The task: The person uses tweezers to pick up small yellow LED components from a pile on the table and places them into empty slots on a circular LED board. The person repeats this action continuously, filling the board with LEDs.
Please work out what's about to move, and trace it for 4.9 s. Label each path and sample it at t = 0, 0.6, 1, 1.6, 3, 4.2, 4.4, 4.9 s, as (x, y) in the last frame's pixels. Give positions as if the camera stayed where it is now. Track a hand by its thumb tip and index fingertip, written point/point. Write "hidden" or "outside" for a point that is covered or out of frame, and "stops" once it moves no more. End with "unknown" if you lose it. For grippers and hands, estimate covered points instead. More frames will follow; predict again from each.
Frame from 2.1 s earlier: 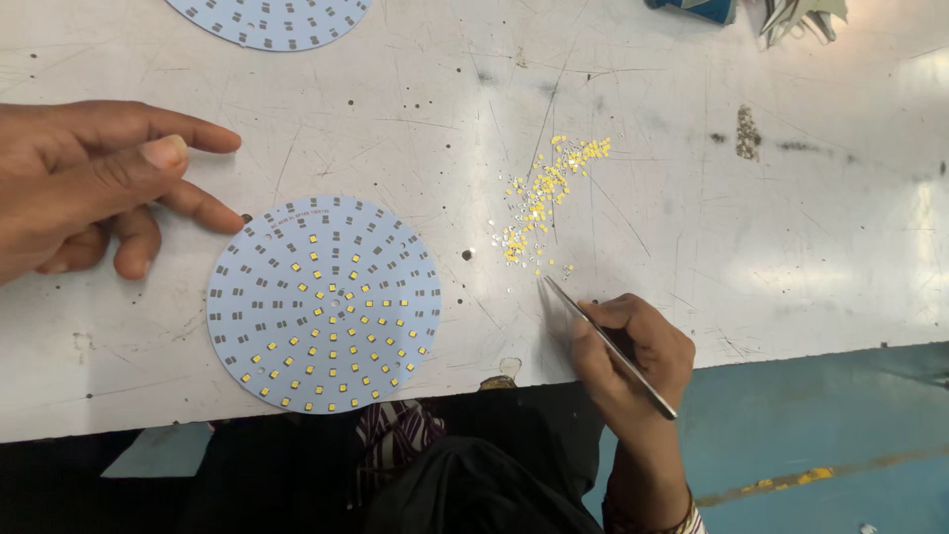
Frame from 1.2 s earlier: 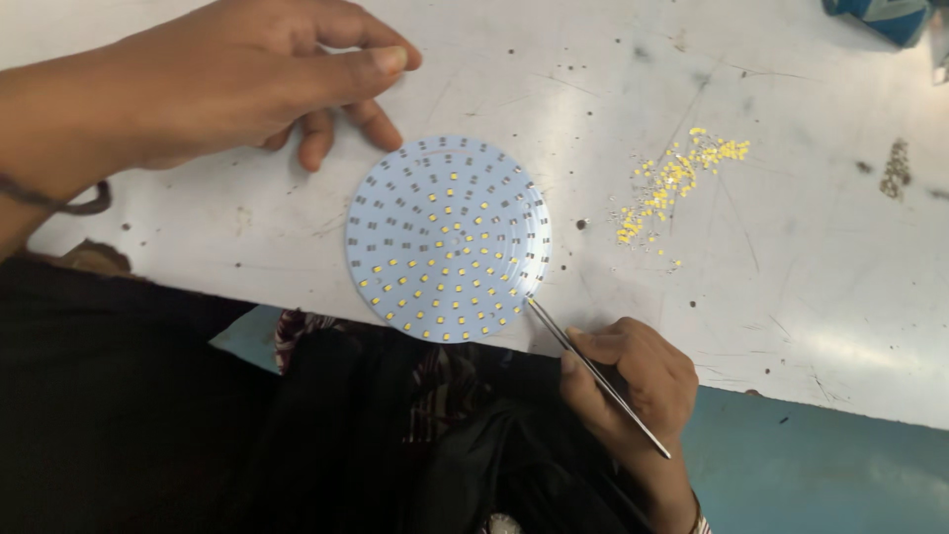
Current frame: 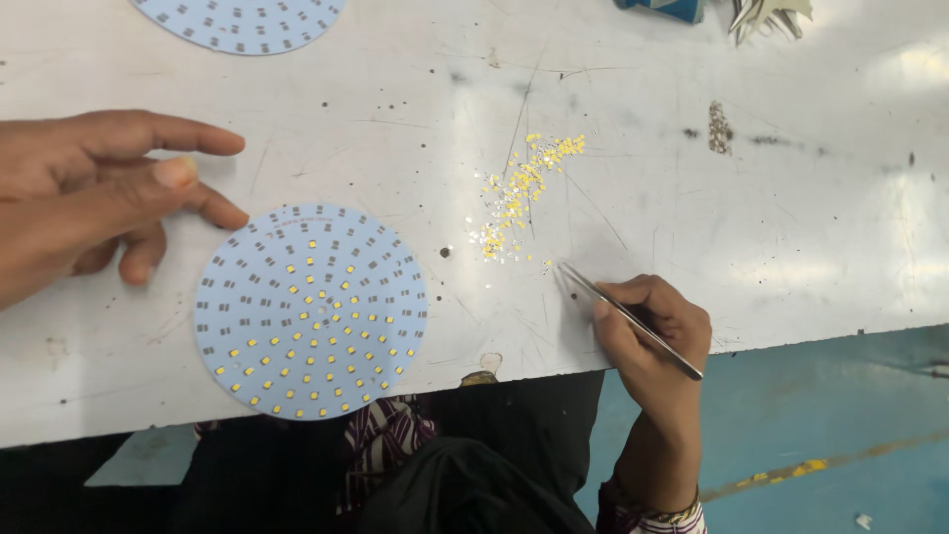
metal tweezers: (630, 320) (611, 324) (607, 322) (471, 381) (577, 330) (557, 338) (525, 315) (560, 165)
round pale blue board partly filled with LEDs: (310, 311) (310, 311) (310, 311) (310, 311) (310, 311) (310, 311) (312, 282) (315, 271)
pile of small yellow LEDs: (520, 188) (520, 188) (520, 188) (520, 188) (520, 188) (520, 188) (520, 188) (577, 111)
left hand: (197, 162)/(215, 144) (181, 171)/(210, 155) (185, 170)/(206, 145) (180, 182)/(219, 152) (209, 192)/(232, 154) (201, 197)/(218, 153) (216, 192)/(218, 153) (198, 176)/(210, 153)
right hand: (602, 304)/(603, 295) (578, 309)/(587, 297) (576, 309)/(580, 297) (432, 373)/(438, 354) (539, 310)/(543, 302) (592, 343)/(570, 343) (535, 325)/(530, 334) (536, 160)/(536, 165)

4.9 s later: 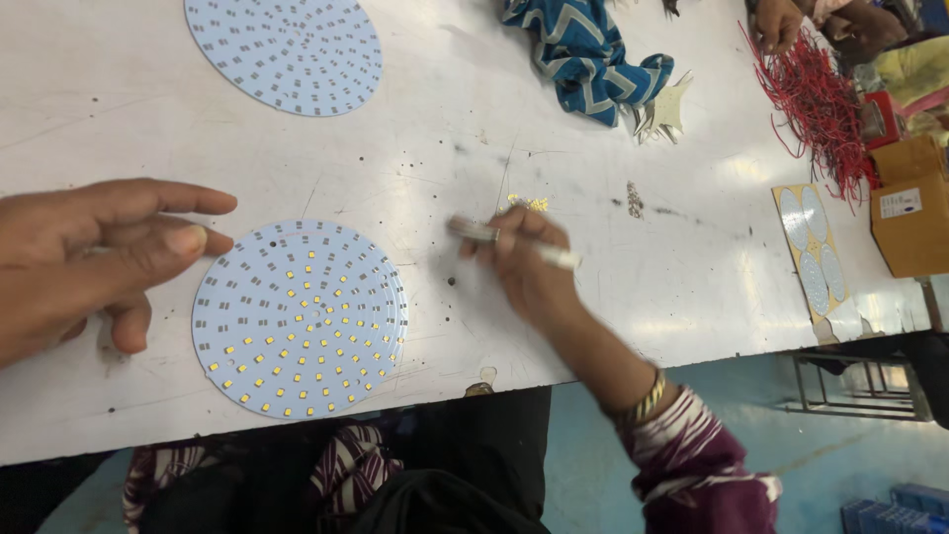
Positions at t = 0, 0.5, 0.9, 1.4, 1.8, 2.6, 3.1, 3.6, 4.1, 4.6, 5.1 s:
metal tweezers: (516, 243) (588, 181) (536, 120) (583, 294) (521, 261) (575, 358) (513, 384) (443, 423) (463, 409) (476, 413) (516, 382)
round pale blue board partly filled with LEDs: (300, 320) (294, 322) (318, 342) (334, 356) (329, 364) (336, 362) (325, 364) (308, 359) (305, 356) (307, 362) (316, 368)
pile of small yellow LEDs: (528, 206) (519, 213) (501, 231) (502, 286) (492, 278) (470, 262) stops
left hand: (214, 227)/(210, 208) (208, 244)/(203, 234) (218, 235)/(205, 232) (222, 243)/(207, 244) (220, 245)/(212, 244) (228, 231)/(227, 228) (234, 244)/(252, 224) (247, 266)/(259, 223) (248, 260)/(261, 217) (247, 260)/(266, 221) (270, 264)/(268, 232)
right hand: (499, 238)/(497, 242) (568, 160)/(564, 170) (531, 98)/(522, 108) (590, 293)/(571, 290) (508, 252)/(503, 258) (566, 346)/(555, 347) (485, 368)/(492, 357) (410, 410)/(422, 398) (420, 407)/(433, 392) (445, 402)/(455, 389) (488, 368)/(495, 358)

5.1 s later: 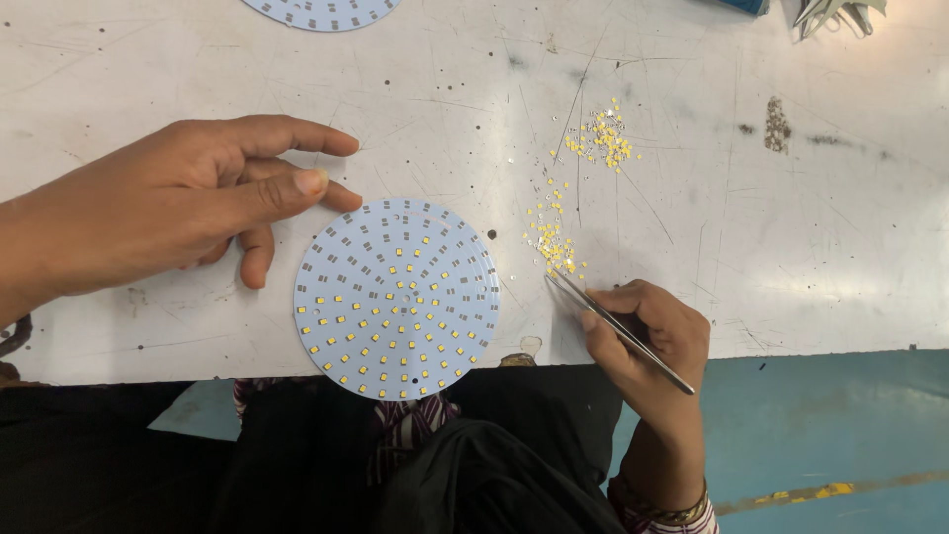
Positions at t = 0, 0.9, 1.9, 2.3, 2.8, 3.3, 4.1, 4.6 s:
metal tweezers: (623, 332) (557, 382) (609, 349) (604, 345) (603, 350) (569, 352) (621, 337) (617, 337)
left hand: (333, 187)/(341, 150) (302, 186)/(335, 145) (323, 185)/(338, 154) (324, 187)/(336, 154) (304, 184)/(335, 144) (304, 186)/(334, 143) (319, 189)/(338, 153) (310, 190)/(338, 150)
right hand: (589, 312)/(598, 300) (520, 376)/(535, 358) (572, 337)/(586, 323) (565, 335)/(577, 318) (559, 343)/(565, 326) (533, 358)/(537, 335) (582, 332)/(594, 316) (578, 332)/(588, 318)

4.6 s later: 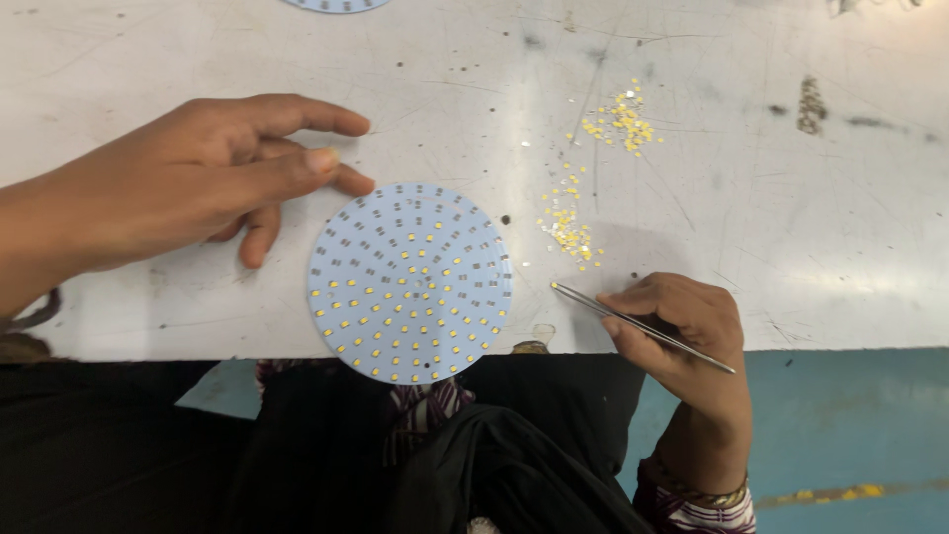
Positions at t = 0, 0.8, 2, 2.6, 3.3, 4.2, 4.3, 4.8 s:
metal tweezers: (645, 328) (586, 325) (584, 366) (591, 344) (662, 319) (656, 314) (645, 322) (542, 361)
left hand: (328, 171)/(358, 132) (318, 167)/(354, 125) (322, 165)/(353, 123) (319, 168)/(355, 124) (354, 180)/(365, 143) (376, 186)/(383, 139) (362, 185)/(382, 134) (355, 193)/(372, 129)
right hand: (603, 321)/(614, 307) (547, 330)/(551, 310) (537, 354)/(556, 343) (549, 342)/(557, 322) (625, 301)/(632, 294) (619, 297)/(623, 285) (597, 304)/(602, 291) (499, 351)/(515, 334)

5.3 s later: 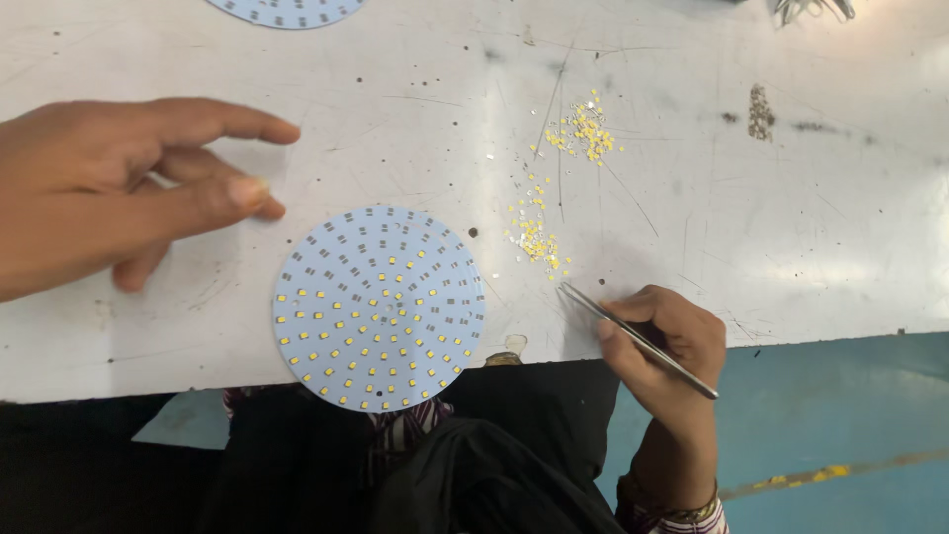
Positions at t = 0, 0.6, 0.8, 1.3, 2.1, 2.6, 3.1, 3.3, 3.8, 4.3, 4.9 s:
metal tweezers: (639, 340) (624, 332) (616, 333) (493, 372) (630, 336) (629, 334) (570, 352) (508, 356) (510, 368) (632, 319) (520, 380)
round pale blue board partly filled with LEDs: (378, 309) (376, 308) (375, 306) (351, 308) (373, 313) (367, 316) (364, 311) (350, 315) (356, 318) (372, 322) (360, 314)
left hand: (280, 192)/(271, 141) (285, 213)/(290, 168) (292, 219)/(296, 154) (252, 227)/(279, 150) (276, 219)/(279, 172) (273, 219)/(274, 173) (266, 218)/(296, 150) (273, 223)/(298, 149) (283, 221)/(298, 158) (308, 218)/(302, 175) (274, 221)/(307, 159)
right hand: (600, 320)/(614, 312) (587, 312)/(604, 306) (581, 312)/(592, 303) (448, 361)/(459, 343) (598, 315)/(610, 308) (597, 309)/(607, 303) (526, 335)/(535, 325) (469, 354)/(473, 335) (479, 363)/(489, 344) (598, 303)/(606, 289) (476, 373)/(490, 357)

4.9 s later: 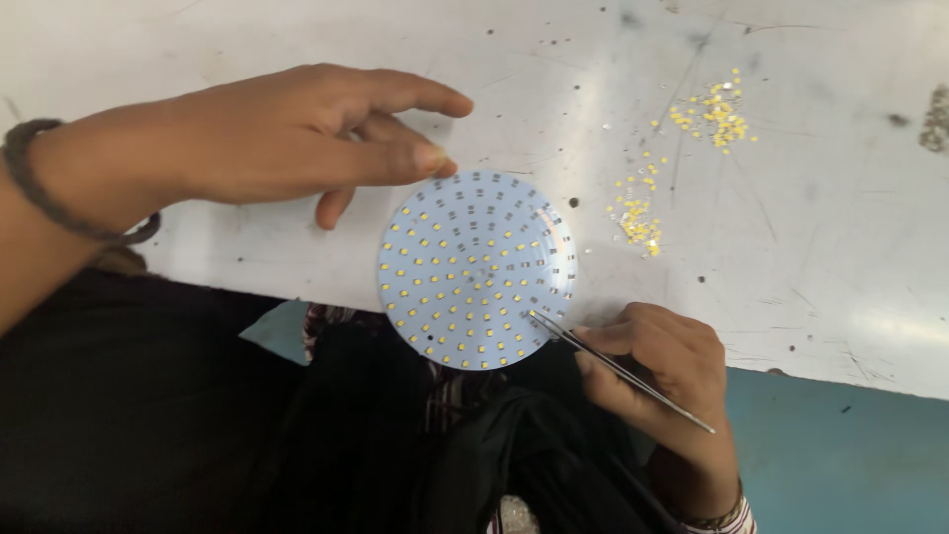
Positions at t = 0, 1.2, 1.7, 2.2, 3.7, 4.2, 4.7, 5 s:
metal tweezers: (623, 372) (734, 329) (723, 356) (709, 344) (716, 347) (653, 356) (621, 339) (745, 332)
left hand: (425, 163)/(455, 111) (448, 170)/(445, 127) (448, 170)/(445, 127) (443, 175)/(444, 129) (450, 187)/(456, 125) (419, 176)/(447, 108) (418, 181)/(445, 110) (453, 178)/(456, 113)
right hand: (577, 355)/(594, 342) (704, 303)/(715, 292) (683, 329)/(701, 323) (666, 322)/(687, 307) (680, 322)/(697, 312) (603, 343)/(619, 326) (577, 335)/(589, 313) (696, 308)/(709, 300)

